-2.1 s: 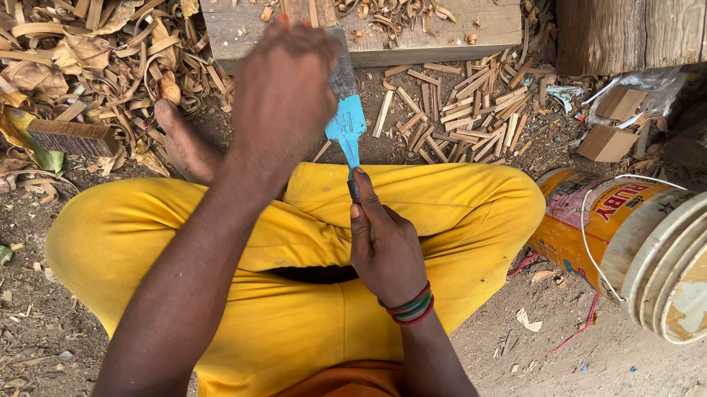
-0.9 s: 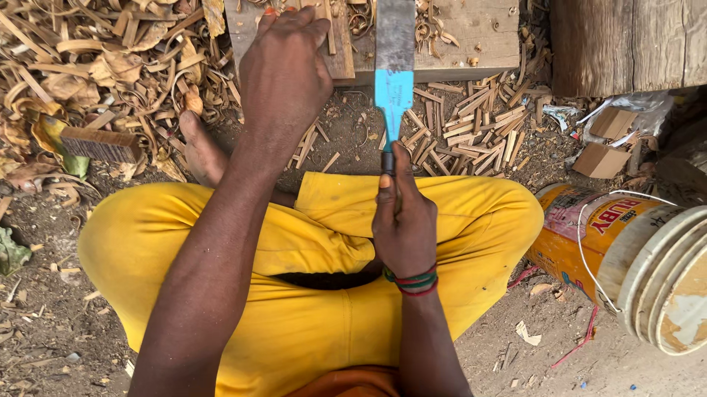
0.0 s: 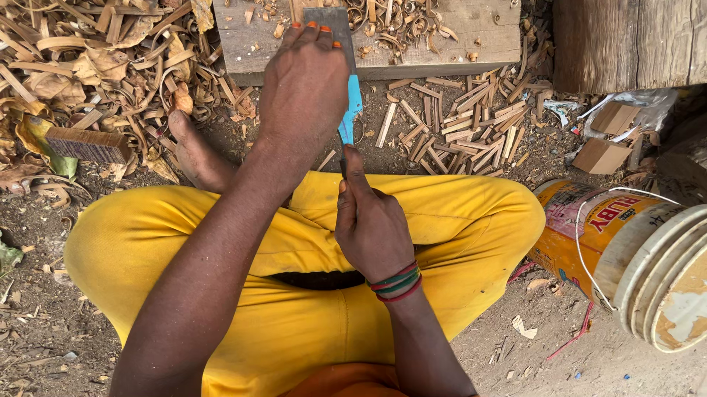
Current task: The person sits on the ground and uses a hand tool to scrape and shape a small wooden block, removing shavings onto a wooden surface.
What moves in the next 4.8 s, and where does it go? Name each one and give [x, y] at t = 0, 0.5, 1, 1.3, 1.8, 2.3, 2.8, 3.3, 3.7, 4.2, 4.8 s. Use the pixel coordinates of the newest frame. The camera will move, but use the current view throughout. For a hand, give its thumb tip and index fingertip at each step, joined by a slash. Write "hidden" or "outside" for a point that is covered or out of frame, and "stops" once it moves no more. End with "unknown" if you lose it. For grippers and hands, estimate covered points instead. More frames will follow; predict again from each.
wide chisel with blue-painted blade: [348, 119] [339, 111] [393, 137] [393, 150] [376, 124] [407, 131] [390, 131] [397, 134] [384, 139] [379, 146] [380, 147]
thin wooden strip: [296, 11] [296, 11] [314, 15] [325, 18] [322, 23] [335, 25] [335, 34] [340, 33] [344, 33] [349, 32] hidden
left hand: [325, 65]/[327, 48] [313, 75]/[333, 34] [320, 66]/[332, 40] [330, 73]/[333, 47] [321, 64]/[326, 48] [320, 68]/[333, 46] [316, 61]/[323, 43] [293, 38]/[292, 25] [324, 46]/[322, 32] [322, 62]/[327, 25] [324, 63]/[334, 40]
right hand: [343, 187]/[351, 145] [327, 181]/[336, 135] [386, 203]/[397, 164] [389, 215]/[400, 179] [374, 191]/[385, 157] [405, 198]/[417, 166] [389, 196]/[401, 171] [396, 196]/[407, 167] [387, 205]/[399, 177] [382, 217]/[394, 182] [381, 215]/[396, 177]

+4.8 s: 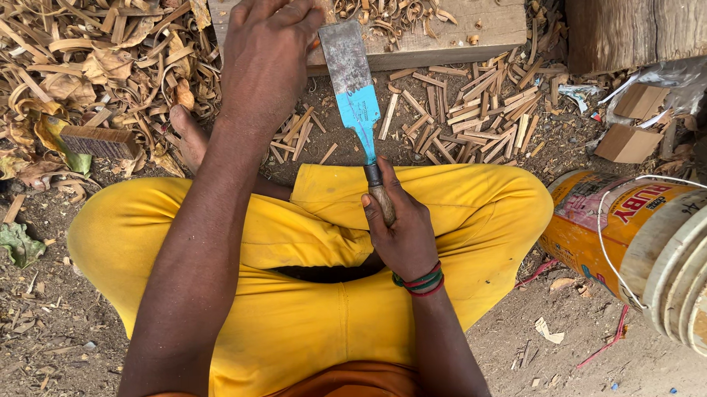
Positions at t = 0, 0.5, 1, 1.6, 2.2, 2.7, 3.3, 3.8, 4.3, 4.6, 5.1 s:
wide chisel with blue-painted blade: [362, 125] [362, 124] [362, 126] [358, 129] [347, 128] [343, 109] [321, 78] [373, 129] [376, 184] [387, 175] [394, 175]
thin wooden strip: hidden hidden hidden [325, 16] [325, 16] hidden hidden hidden [308, 16] [297, 50] [308, 64]
left hand: [306, 42]/[313, 17] [299, 42]/[306, 25] [300, 39]/[311, 26] [283, 46]/[307, 18] [290, 40]/[306, 11] [324, 73]/[320, 43] [297, 47]/[308, 7] [305, 47]/[314, 21] [307, 43]/[319, 29] [293, 9]/[300, 19] [302, 48]/[296, 10]
right hand: [365, 195]/[380, 156] [366, 196]/[381, 156] [365, 202]/[379, 155] [361, 200]/[375, 159] [352, 205]/[359, 161] [340, 181]/[348, 132] [316, 151]/[322, 103] [369, 200]/[385, 163] [390, 231]/[390, 193] [393, 221]/[396, 186] [403, 222]/[401, 180]

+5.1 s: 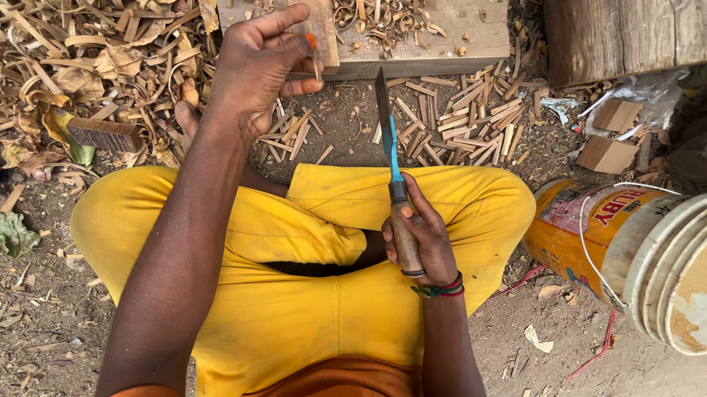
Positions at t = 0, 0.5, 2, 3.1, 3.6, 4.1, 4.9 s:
wide chisel with blue-painted blade: [394, 168] [399, 168] [397, 176] [545, 162] [549, 161] [543, 156] [390, 141]
thin wooden strip: [315, 60] [320, 93] hidden hidden hidden hidden hidden
thin wooden strip: hidden hidden hidden hidden hidden [430, 94] [310, 11]
left hand: [310, 42]/[305, 10] [314, 112]/[324, 89] [316, 129]/[308, 114] [431, 114]/[428, 115] [433, 108]/[445, 100] [446, 98]/[455, 85] outside
right hand: [403, 211]/[401, 173] [403, 207]/[404, 172] [396, 211]/[400, 175] [523, 207]/[540, 175] [528, 206]/[544, 173] [524, 200]/[541, 170] [380, 189]/[399, 152]

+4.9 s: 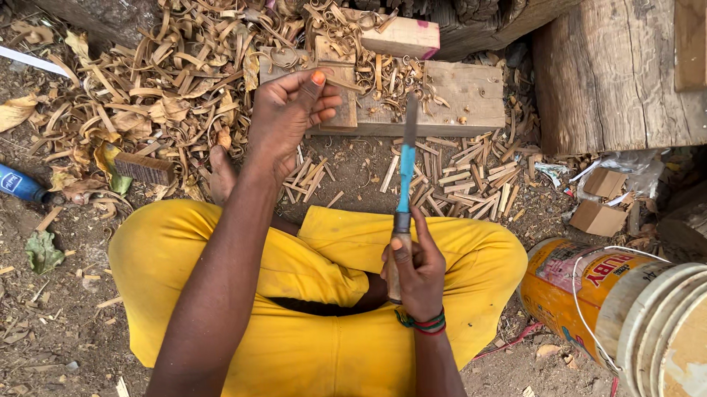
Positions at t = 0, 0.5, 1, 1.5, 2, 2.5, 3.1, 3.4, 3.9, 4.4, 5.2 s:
wide chisel with blue-painted blade: [404, 196] [397, 196] [388, 192] [385, 188] [380, 188] [374, 183] [363, 177] [352, 177] stops
thin wooden strip: [344, 85] [331, 78] [328, 75] [332, 78] [337, 79] [337, 79] hidden hidden hidden hidden hidden
left hand: [321, 75]/[329, 74] [310, 86]/[309, 74] [324, 101]/[327, 94] [327, 99]/[332, 86] [333, 96]/[335, 80] [332, 101]/[336, 86] [321, 100]/[332, 86] [317, 103]/[334, 84] stops
right hand: [394, 241]/[412, 206] [388, 244]/[405, 209] [382, 241]/[399, 209] [380, 241]/[397, 207] [377, 240]/[390, 207] [369, 239]/[386, 205] [357, 240]/[375, 196] [351, 240]/[364, 201] stops

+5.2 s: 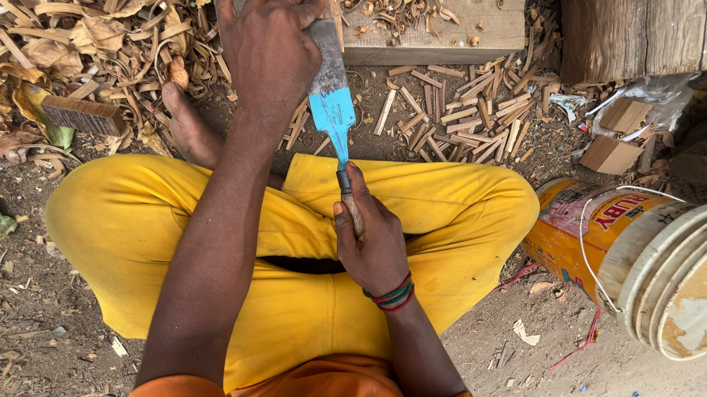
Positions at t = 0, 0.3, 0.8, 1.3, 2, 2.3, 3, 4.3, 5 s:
wide chisel with blue-painted blade: [337, 130] [335, 132] [337, 131] [337, 131] [334, 128] [327, 125] [367, 98] [344, 128] [342, 128]
left hand: [295, 36]/[313, 6] [292, 36]/[316, 7] [292, 37]/[317, 8] [292, 37]/[316, 9] [294, 44]/[315, 15] [327, 85]/[327, 61] [277, 21]/[283, 2] [301, 47]/[315, 6] [298, 49]/[317, 6]
right hand: [339, 206]/[351, 164] [339, 208]/[350, 166] [341, 208]/[353, 167] [340, 207]/[352, 166] [336, 208]/[349, 157] [329, 200]/[343, 149] [352, 177]/[373, 136] [345, 203]/[357, 166] [343, 203]/[356, 164]

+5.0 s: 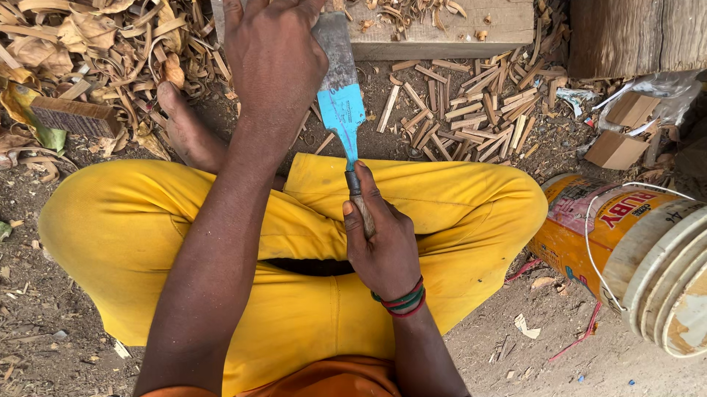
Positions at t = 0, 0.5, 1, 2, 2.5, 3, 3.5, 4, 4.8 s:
wide chisel with blue-painted blade: [346, 126] [346, 126] [345, 126] [349, 121] [336, 119] [332, 96] [381, 127] [384, 115] [394, 95]
left hand: [298, 40]/outside [299, 40]/outside [298, 37]/outside [294, 26]/outside [336, 63]/[337, 42] [323, 30]/[325, 23] [278, 28]/[294, 0] [307, 36]/[329, 13] [312, 31]/[328, 13]
right hand: [347, 204]/[360, 163] [348, 207]/[359, 166] [348, 207]/[359, 165] [355, 192]/[363, 155] [335, 184]/[347, 139] [320, 152]/[331, 105] [367, 197]/[383, 152] [375, 194]/[396, 157] [387, 170]/[404, 134]

